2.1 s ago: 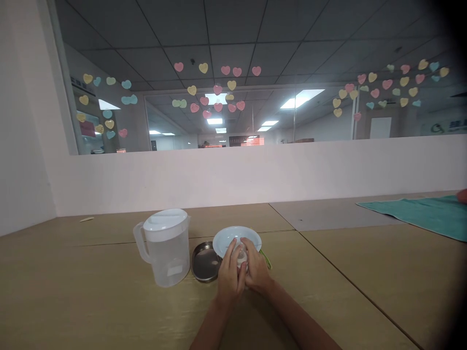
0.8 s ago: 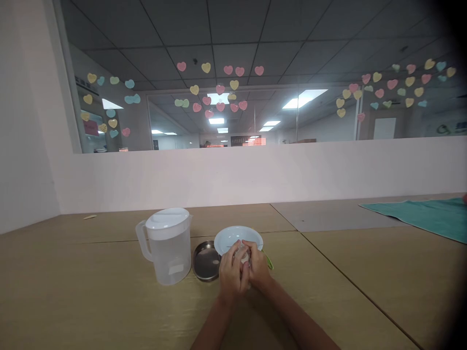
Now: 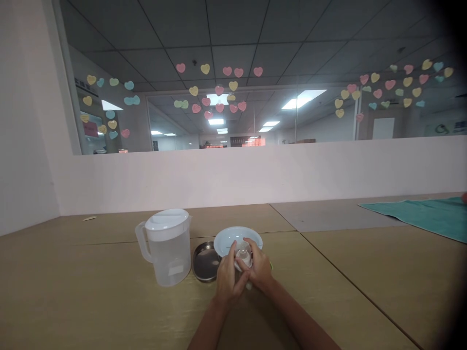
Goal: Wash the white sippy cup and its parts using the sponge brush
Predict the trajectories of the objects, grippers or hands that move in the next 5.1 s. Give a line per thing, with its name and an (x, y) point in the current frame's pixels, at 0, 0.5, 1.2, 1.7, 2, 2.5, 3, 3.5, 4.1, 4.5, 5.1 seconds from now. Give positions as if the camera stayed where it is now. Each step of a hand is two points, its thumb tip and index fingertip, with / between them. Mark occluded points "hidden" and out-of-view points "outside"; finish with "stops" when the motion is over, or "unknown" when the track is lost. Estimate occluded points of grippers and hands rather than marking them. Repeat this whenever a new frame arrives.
clear dome cap: (243, 253) (245, 252) (251, 247) (260, 239) (254, 244) (250, 245) (243, 244) hidden hidden hidden hidden
left hand: (247, 271)/(234, 243) (254, 278)/(239, 243) (251, 274)/(241, 246) (252, 274)/(241, 247) (252, 275)/(241, 247) (251, 274)/(241, 249) (250, 273)/(241, 249) (248, 275)/(241, 248) (247, 274)/(239, 247) stops
right hand: (239, 257)/(243, 241) (242, 256)/(245, 243) (247, 254)/(253, 237) (260, 244)/(253, 232) (259, 249)/(249, 239) (256, 249)/(249, 237) (250, 241)/(246, 237) (238, 256)/(240, 251) (242, 251)/(237, 250) (239, 255)/(237, 250) (236, 259)/(239, 252)

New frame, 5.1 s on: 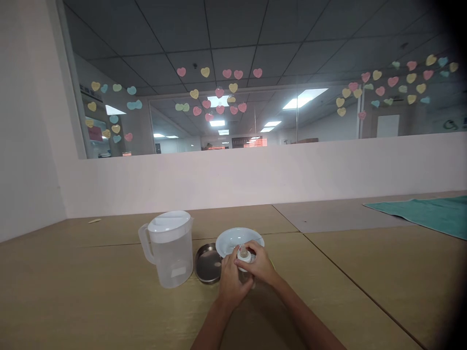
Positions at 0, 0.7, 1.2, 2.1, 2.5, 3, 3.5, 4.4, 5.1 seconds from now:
white lid ring with nipple and straw: (244, 256) (246, 259) (245, 256) (249, 249) (252, 248) (262, 238) (271, 232) (280, 234) (282, 235)
right hand: (238, 261)/(241, 253) (251, 249)/(247, 238) (248, 259)/(245, 244) (245, 252)/(250, 243) (247, 248)/(251, 242) (253, 239)/(264, 232) (266, 232)/(269, 229) (274, 231)/(280, 230) (277, 231)/(280, 229)

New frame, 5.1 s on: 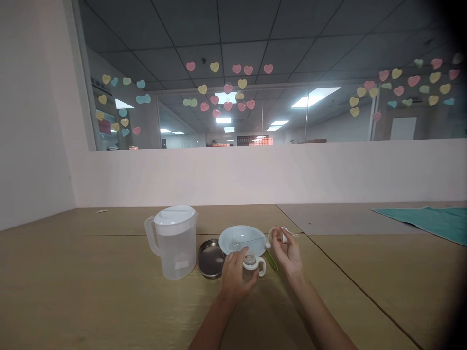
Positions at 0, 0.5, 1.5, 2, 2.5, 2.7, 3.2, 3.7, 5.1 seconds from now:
white lid ring with nipple and straw: (286, 234) (283, 234) (277, 235) (267, 239) (264, 242) (265, 243) (263, 244) (259, 246) (262, 241)

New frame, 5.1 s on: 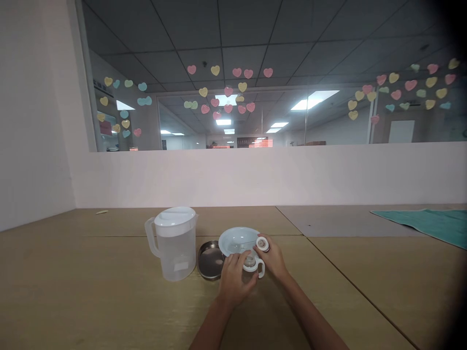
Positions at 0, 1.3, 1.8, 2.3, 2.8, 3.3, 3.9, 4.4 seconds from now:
left hand: (256, 273)/(252, 253) (255, 273)/(252, 253) (256, 273)/(252, 253) (256, 273)/(252, 253) (256, 273)/(252, 253) (255, 273)/(252, 253) (255, 273)/(250, 252) (211, 249)/(191, 244)
right hand: (257, 246)/(258, 237) (261, 242)/(262, 240) (266, 246)/(256, 244) (260, 246)/(256, 236) (258, 246)/(254, 240) (258, 247)/(254, 239) (256, 247)/(258, 240) (253, 247)/(256, 245)

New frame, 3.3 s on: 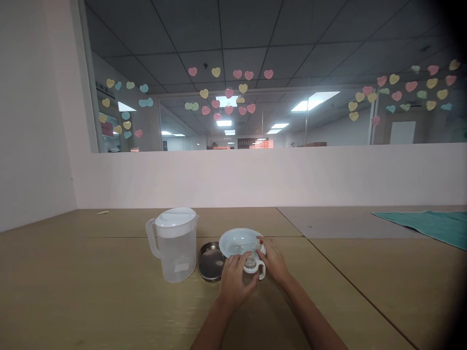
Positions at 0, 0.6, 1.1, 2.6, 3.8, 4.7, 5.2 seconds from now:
translucent pitcher with white lid: (177, 245) (177, 245) (177, 245) (197, 236) (207, 237) (204, 237) (211, 234)
left hand: (256, 275)/(253, 254) (256, 274)/(251, 253) (211, 251)/(191, 245) (203, 247)/(183, 239) (209, 250)/(202, 237) (208, 249)/(198, 236) (213, 251)/(190, 241)
right hand: (259, 248)/(255, 240) (257, 248)/(258, 242) (254, 248)/(257, 246) (256, 254)/(258, 267) stops

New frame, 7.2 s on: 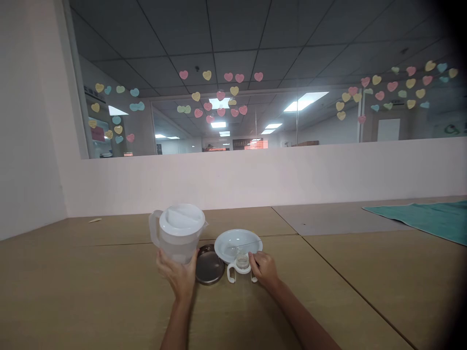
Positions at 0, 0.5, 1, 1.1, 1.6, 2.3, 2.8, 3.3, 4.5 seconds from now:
translucent pitcher with white lid: (180, 239) (173, 245) (170, 249) stops
left hand: (197, 249)/(161, 249) (190, 251)/(154, 255) (190, 250)/(155, 255) (194, 251)/(166, 251) (228, 265)/(227, 254) (228, 264)/(232, 257) (229, 265)/(233, 265) stops

